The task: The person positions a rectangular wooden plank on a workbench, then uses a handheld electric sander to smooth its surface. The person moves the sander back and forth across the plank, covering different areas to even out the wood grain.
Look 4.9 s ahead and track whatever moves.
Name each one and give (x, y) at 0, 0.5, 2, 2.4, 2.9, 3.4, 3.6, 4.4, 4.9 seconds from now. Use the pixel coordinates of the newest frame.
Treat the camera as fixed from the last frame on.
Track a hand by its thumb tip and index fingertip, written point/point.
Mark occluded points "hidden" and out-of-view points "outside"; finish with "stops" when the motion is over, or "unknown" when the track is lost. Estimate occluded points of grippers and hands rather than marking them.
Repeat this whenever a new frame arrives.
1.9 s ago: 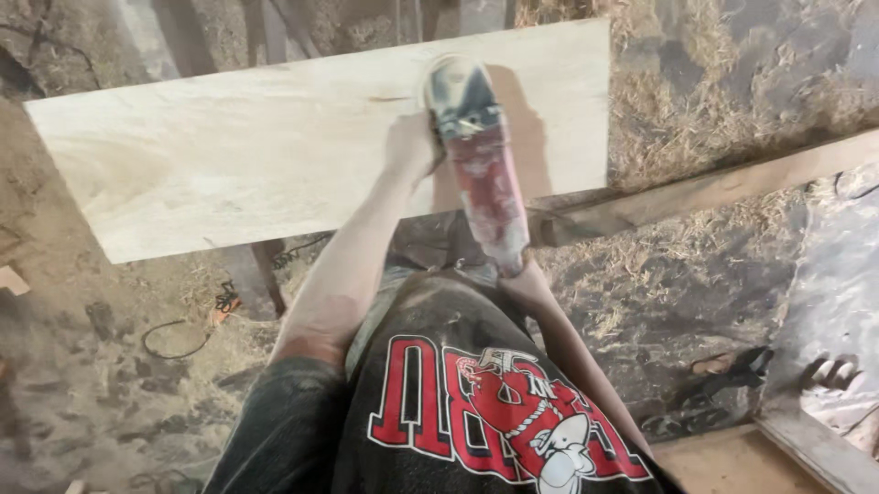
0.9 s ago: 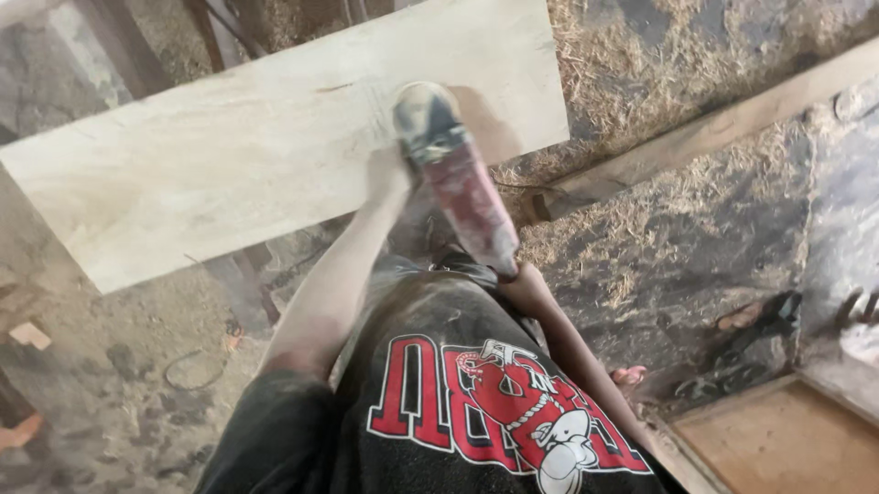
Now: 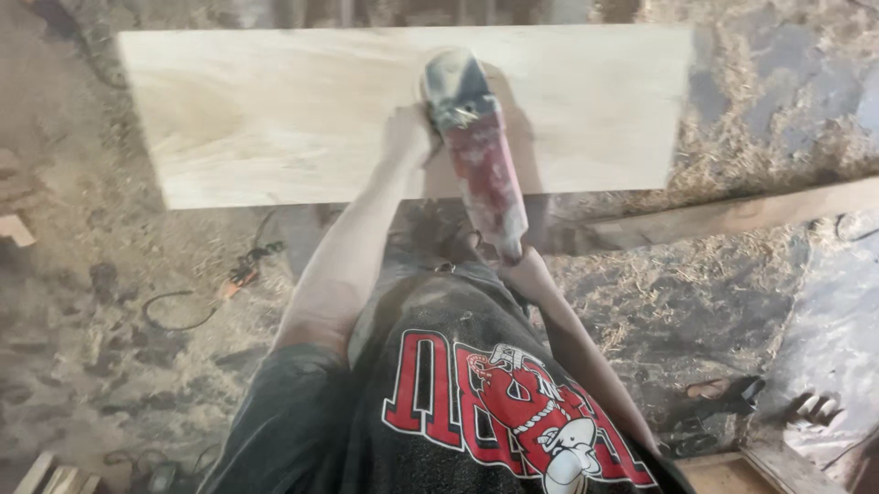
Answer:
red and silver electric sander: (479, 154) (334, 151) (484, 89) (371, 84) (404, 107) (572, 121) (600, 122) (460, 90) (382, 86)
left hand: (437, 128)/(434, 119) (290, 141)/(287, 140) (436, 24)/(438, 27) (307, 56)/(311, 55) (350, 73)/(352, 70) (536, 54)/(534, 61) (575, 47)/(572, 52) (414, 48)/(408, 45) (315, 52)/(324, 50)
right hand: (497, 264)/(509, 263) (415, 254)/(425, 248) (475, 210)/(476, 214) (409, 206)/(418, 208) (441, 220)/(450, 223) (537, 237)/(538, 237) (558, 230)/(556, 228) (470, 215)/(472, 215) (425, 207)/(437, 194)

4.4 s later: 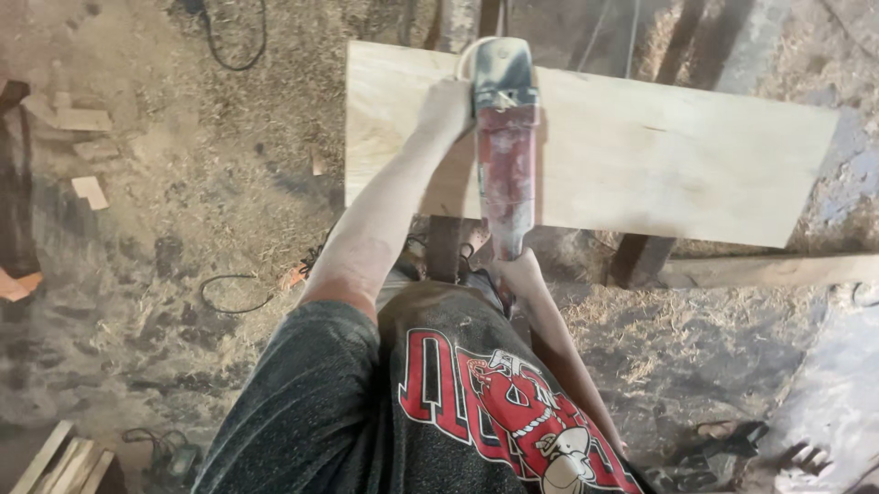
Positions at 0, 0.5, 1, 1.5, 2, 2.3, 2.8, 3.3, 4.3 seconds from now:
red and silver electric sander: (505, 147) (434, 132) (435, 143) (482, 154) (583, 178) (613, 188) (425, 133) (430, 136) (652, 190)
left hand: (469, 103)/(464, 100) (379, 93)/(387, 92) (401, 108)/(391, 106) (451, 119)/(446, 113) (563, 117)/(560, 121) (599, 115)/(597, 119) (372, 95)/(376, 94) (382, 95)/(387, 97) (640, 116)/(637, 120)
right hand: (495, 263)/(497, 262) (453, 248)/(467, 237) (456, 259)/(471, 255) (485, 272)/(488, 272) (542, 286)/(542, 287) (551, 290)/(551, 291) (444, 246)/(452, 245) (449, 253)/(458, 250) (590, 288)/(589, 288)

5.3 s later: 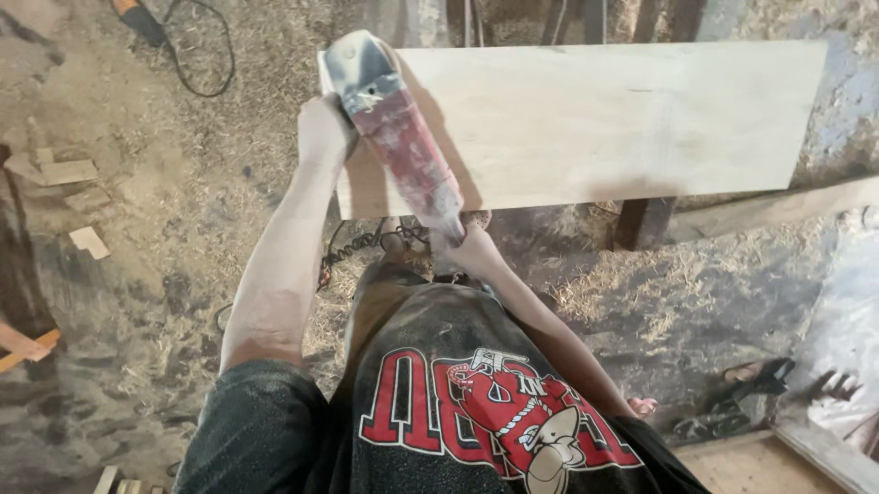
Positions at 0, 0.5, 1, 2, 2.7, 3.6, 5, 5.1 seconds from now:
red and silver electric sander: (398, 139) (481, 139) (592, 152) (428, 162) (468, 192) (604, 177) (423, 178) (447, 170)
left hand: (349, 112)/(345, 111) (440, 98)/(433, 98) (564, 93)/(558, 97) (373, 139)/(377, 140) (415, 161)/(417, 162) (571, 114)/(569, 119) (372, 160)/(373, 157) (387, 154)/(392, 153)
right hand: (443, 246)/(457, 239) (498, 255)/(500, 258) (571, 269)/(569, 271) (469, 269)/(475, 266) (502, 297)/(508, 293) (571, 283)/(570, 278) (477, 279)/(487, 267) (493, 281)/(498, 275)

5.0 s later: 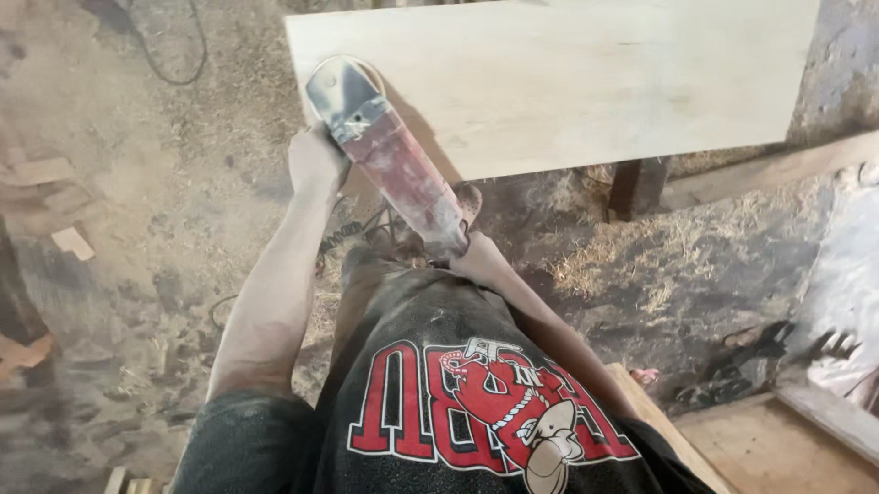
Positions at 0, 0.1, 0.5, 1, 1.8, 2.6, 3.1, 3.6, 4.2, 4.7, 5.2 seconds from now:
red and silver electric sander: (391, 159) (416, 150) (518, 164) (566, 153) (399, 129) (449, 150) (560, 141) (467, 128) (502, 148) (633, 160) (540, 141)
left hand: (336, 143)/(338, 140) (352, 136)/(358, 134) (471, 121)/(469, 122) (526, 89)/(524, 94) (336, 104)/(336, 99) (404, 121)/(401, 119) (526, 85)/(519, 94) (420, 94)/(417, 94) (455, 117)/(453, 114) (601, 93)/(598, 102) (494, 94)/(495, 95)
right hand: (454, 261)/(465, 248) (470, 262)/(476, 256) (525, 276)/(534, 276) (542, 269)/(542, 268) (447, 240)/(453, 241) (484, 265)/(497, 254) (546, 259)/(547, 254) (485, 243)/(495, 244) (519, 269)/(520, 267) (596, 272)/(597, 270) (550, 255)/(554, 253)

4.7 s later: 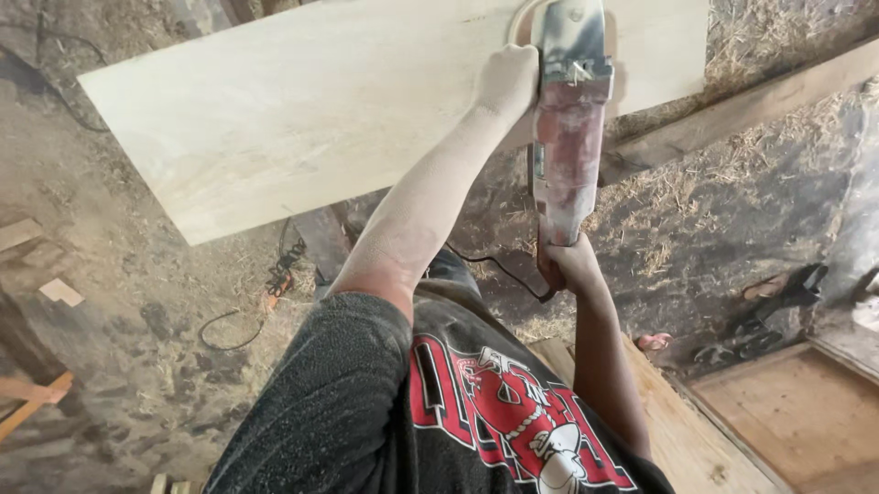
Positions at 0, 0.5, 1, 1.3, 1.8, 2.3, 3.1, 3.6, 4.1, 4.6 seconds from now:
red and silver electric sander: (569, 128) (469, 123) (511, 112) (461, 134) (386, 158) (334, 173) (452, 194) (496, 181) (422, 175) (403, 184)
left hand: (526, 61)/(525, 71) (413, 80)/(416, 81) (457, 58)/(457, 64) (400, 86)/(399, 90) (321, 133)/(317, 132) (271, 165)/(271, 161) (396, 165)/(396, 164) (442, 130)/(447, 132) (386, 161)/(381, 164) (347, 162)/(356, 162)
right hand: (548, 251)/(548, 249) (498, 240)/(503, 236) (517, 240)/(518, 233) (480, 254)/(478, 243) (438, 263)/(437, 253) (416, 264)/(424, 255) (475, 296)/(481, 296) (497, 288)/(498, 287) (472, 280)/(479, 271) (454, 281)/(467, 272)

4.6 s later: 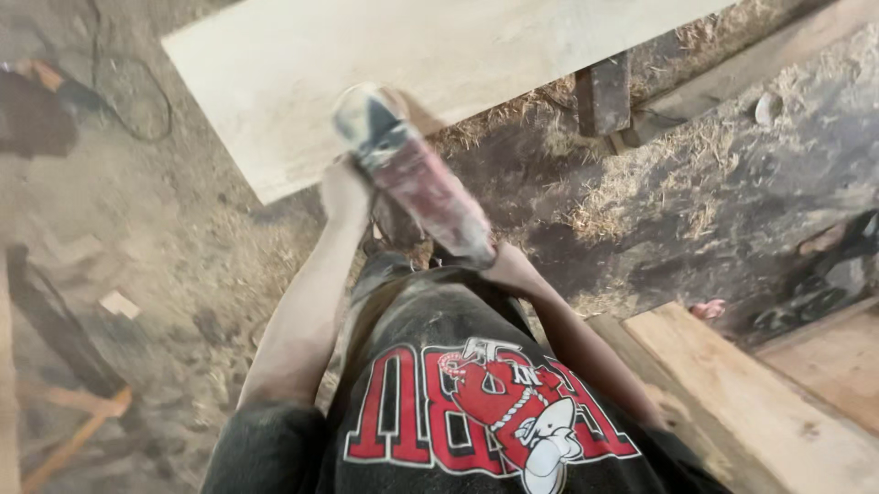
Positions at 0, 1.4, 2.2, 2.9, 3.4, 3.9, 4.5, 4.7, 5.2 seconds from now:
red and silver electric sander: (413, 178) (397, 168) (402, 189) (525, 162) (487, 138) (404, 152) (402, 180) (451, 182) (518, 165)
left hand: (355, 163)/(364, 162) (333, 160)/(330, 151) (355, 184)/(353, 183) (472, 114)/(472, 124) (429, 95)/(429, 95) (337, 132)/(335, 127) (345, 171)/(348, 166) (406, 165)/(397, 163) (466, 119)/(466, 124)
right hand: (475, 272)/(489, 262) (460, 263)/(466, 248) (479, 277)/(485, 262) (531, 273)/(532, 269) (493, 246)/(499, 251) (455, 252)/(462, 239) (468, 272)/(474, 260) (496, 280)/(500, 274) (524, 275)/(526, 275)

